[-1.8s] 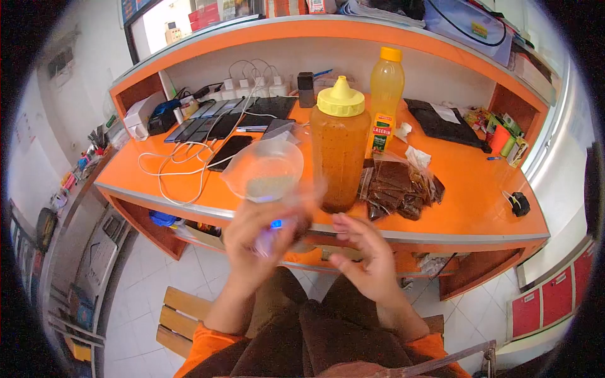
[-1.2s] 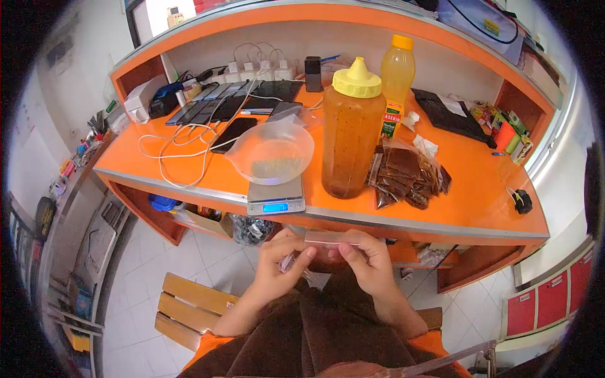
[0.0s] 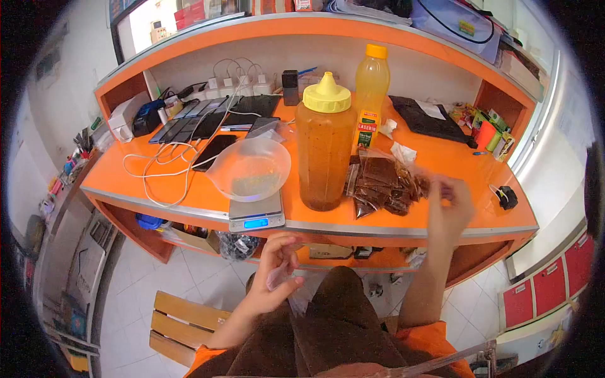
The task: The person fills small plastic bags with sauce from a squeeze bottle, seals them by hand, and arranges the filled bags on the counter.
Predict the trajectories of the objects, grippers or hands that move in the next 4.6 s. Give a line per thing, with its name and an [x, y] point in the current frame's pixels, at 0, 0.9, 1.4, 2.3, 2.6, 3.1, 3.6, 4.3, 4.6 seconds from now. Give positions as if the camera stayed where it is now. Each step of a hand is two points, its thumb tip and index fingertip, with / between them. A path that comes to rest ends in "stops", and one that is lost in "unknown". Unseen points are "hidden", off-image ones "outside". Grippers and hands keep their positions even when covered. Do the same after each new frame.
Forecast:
large squeeze bottle with yellow nozzle cap: [325, 148] [325, 148] [325, 148] [325, 148] [325, 148] [312, 146] [323, 153] [318, 156] [307, 152]
small clear zip bag: hidden [312, 274] [313, 272] [297, 259] [301, 271] [250, 247] [258, 256] [250, 236] [241, 179]
bunch of empty clear zip bags: [281, 277] [295, 289] [283, 300] [288, 286] [292, 285] [224, 250] [235, 245] [224, 231] [212, 169]
left hand: [301, 280]/[291, 237] [318, 278]/[306, 270] [305, 281]/[296, 273] [297, 278]/[294, 273] [297, 278]/[300, 250] [253, 258]/[239, 203] [258, 250]/[257, 196] [236, 223]/[245, 170] [242, 171]/[228, 128]
right hand: [433, 183]/[437, 181] [317, 276]/[326, 271] [313, 279]/[327, 274] [313, 276]/[310, 264] [308, 277]/[307, 262] [307, 188]/[335, 130] [340, 162]/[312, 149] [345, 160]/[319, 119] [309, 184]/[329, 129]

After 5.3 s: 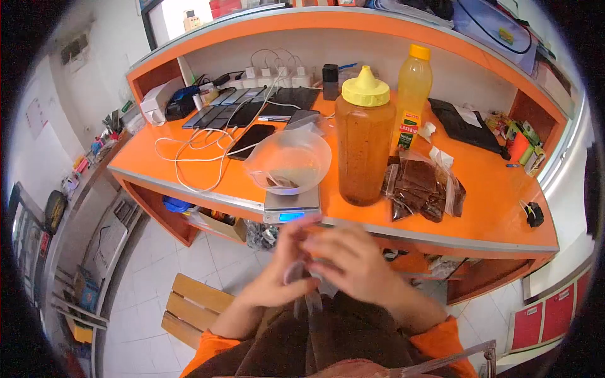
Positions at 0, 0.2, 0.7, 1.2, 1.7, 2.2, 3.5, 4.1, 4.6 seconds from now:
large squeeze bottle with yellow nozzle cap: [364, 144] [364, 144] [364, 144] [364, 144] [364, 144] [368, 146] [380, 163] [363, 148] [364, 147]
small clear zip bag: hidden [312, 278] [329, 258] [331, 263] [319, 256] [296, 247] [288, 262] [297, 154] [313, 170]
left hand: [314, 276]/[310, 218] [316, 283]/[325, 244] [321, 259]/[312, 245] [329, 269]/[324, 266] [327, 279]/[328, 266] [312, 262]/[291, 222] [281, 260]/[296, 200] [305, 149]/[306, 119] [263, 181]/[263, 166]
right hand: [316, 267]/[312, 245] [331, 273]/[326, 265] [345, 256]/[348, 252] [336, 271]/[341, 266] [334, 272]/[335, 256] [350, 169]/[381, 129] [399, 163]/[373, 132] [347, 169]/[372, 130] [353, 170]/[400, 130]

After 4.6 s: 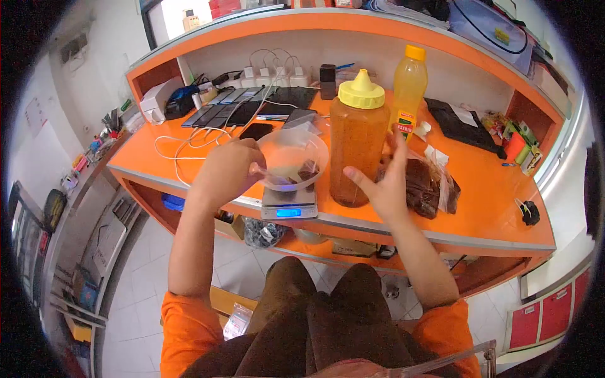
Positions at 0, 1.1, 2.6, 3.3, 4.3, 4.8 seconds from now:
small clear zip bag: [273, 174] [328, 250] [412, 171] [412, 171] hidden hidden
small clear zip bag: [308, 166] [308, 166] [325, 204] [322, 249] [405, 172] [415, 171]
left hand: [260, 177]/[260, 163] [315, 243]/[316, 249] [304, 208]/[305, 183] [311, 247]/[312, 247] [321, 273]/[319, 235] [330, 284]/[337, 240]
right hand: [348, 167]/[393, 129] [344, 243]/[336, 243] [340, 234]/[346, 213] [335, 246]/[326, 244] [430, 164]/[428, 160] [330, 275]/[329, 262]

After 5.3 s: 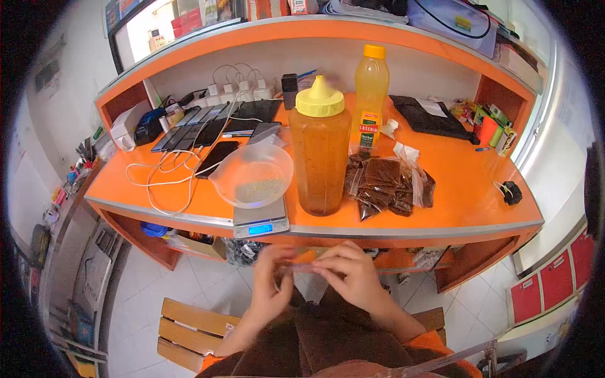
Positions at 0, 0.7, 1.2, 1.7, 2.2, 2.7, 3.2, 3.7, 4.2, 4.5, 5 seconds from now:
large squeeze bottle with yellow nozzle cap: [320, 154] [320, 154] [320, 154] [318, 155] [313, 168] [325, 168] [304, 180] [327, 155] stops
small clear zip bag: [301, 267] [298, 264] [297, 259] [264, 259] [254, 275] [263, 279] [246, 242] [237, 190] [247, 194] stops
small clear zip bag: hidden hidden hidden hidden hidden hidden hidden hidden [287, 293] [294, 275] [292, 267]
left hand: [295, 274]/[291, 255] [300, 279]/[294, 279] [305, 286]/[303, 269] [281, 284]/[255, 233] [242, 276]/[246, 219] [247, 277]/[260, 218] [236, 247]/[234, 189] [246, 195]/[226, 164] [298, 298]/[298, 256] [291, 280]/[281, 270] [295, 283]/[289, 285]
right hand: [321, 273]/[318, 267] [311, 278]/[317, 274] [311, 274]/[307, 261] [306, 181]/[320, 141] [340, 161]/[305, 146] [343, 169]/[318, 149] [335, 197]/[323, 136] [312, 178]/[347, 129] [302, 294]/[294, 286] [310, 284]/[312, 276] [308, 283]/[315, 280]

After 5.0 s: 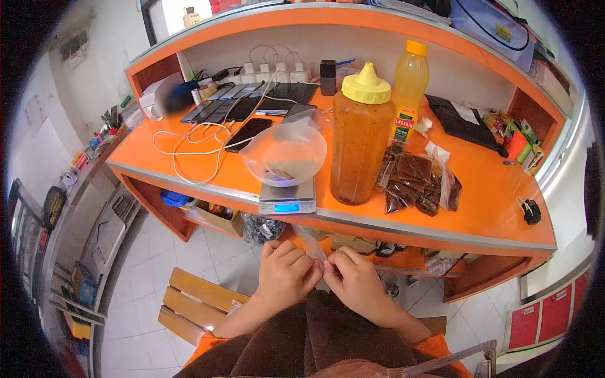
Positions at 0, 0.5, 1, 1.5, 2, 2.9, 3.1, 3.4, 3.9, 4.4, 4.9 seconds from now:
large squeeze bottle with yellow nozzle cap: [361, 141] [361, 141] [361, 141] [354, 159] [362, 146] [363, 140] [367, 144] stops
small clear zip bag: [278, 170] [278, 170] [278, 170] [278, 170] [278, 170] [278, 170] [278, 170] [278, 170] [273, 151] [333, 217] [334, 238]
small clear zip bag: [313, 249] [311, 250] [293, 248] [286, 255] [289, 257] [274, 136] [293, 131] [308, 154] [312, 160] stops
left hand: [314, 267]/[307, 267] [322, 276]/[318, 264] [308, 268]/[286, 229] [279, 273]/[301, 221] [278, 274]/[318, 236] [294, 138]/[283, 112] [309, 129]/[303, 108] [302, 156]/[307, 113] [268, 137]/[277, 109] [324, 218]/[312, 174] [317, 227]/[302, 202]
right hand: [327, 268]/[335, 266] [328, 268]/[325, 255] [348, 162]/[380, 123] [376, 160]/[349, 139] [370, 155]/[346, 140] [347, 166]/[377, 120] [352, 165]/[379, 124] [353, 169]/[380, 126] [356, 177]/[409, 133] [335, 224]/[332, 217] [355, 230]/[345, 224]

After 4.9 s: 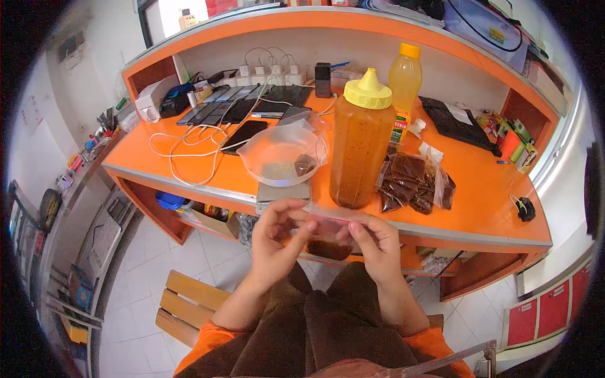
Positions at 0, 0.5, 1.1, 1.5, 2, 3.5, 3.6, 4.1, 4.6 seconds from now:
small clear zip bag: [330, 236] [329, 245] [361, 235] [441, 139] [440, 116] hidden hidden hidden hidden
crumpled white tissue: [430, 152] [430, 152] [430, 152] [430, 152] [430, 152] [436, 195] [379, 211] [327, 232] [340, 232]
left hand: [313, 225]/[299, 200] [319, 245]/[317, 231] [328, 242]/[315, 203] [256, 205]/[232, 179] [251, 114]/[244, 104] [269, 262]/[252, 176] [288, 284]/[273, 189] [268, 251]/[279, 196] [283, 214]/[300, 210]
right hand: [351, 227]/[340, 222] [332, 244]/[332, 236] [390, 221]/[394, 220] [461, 128]/[460, 130] [447, 112]/[447, 108] [447, 188]/[460, 174] [384, 213]/[395, 193] [334, 235]/[352, 224] [334, 253]/[332, 235]

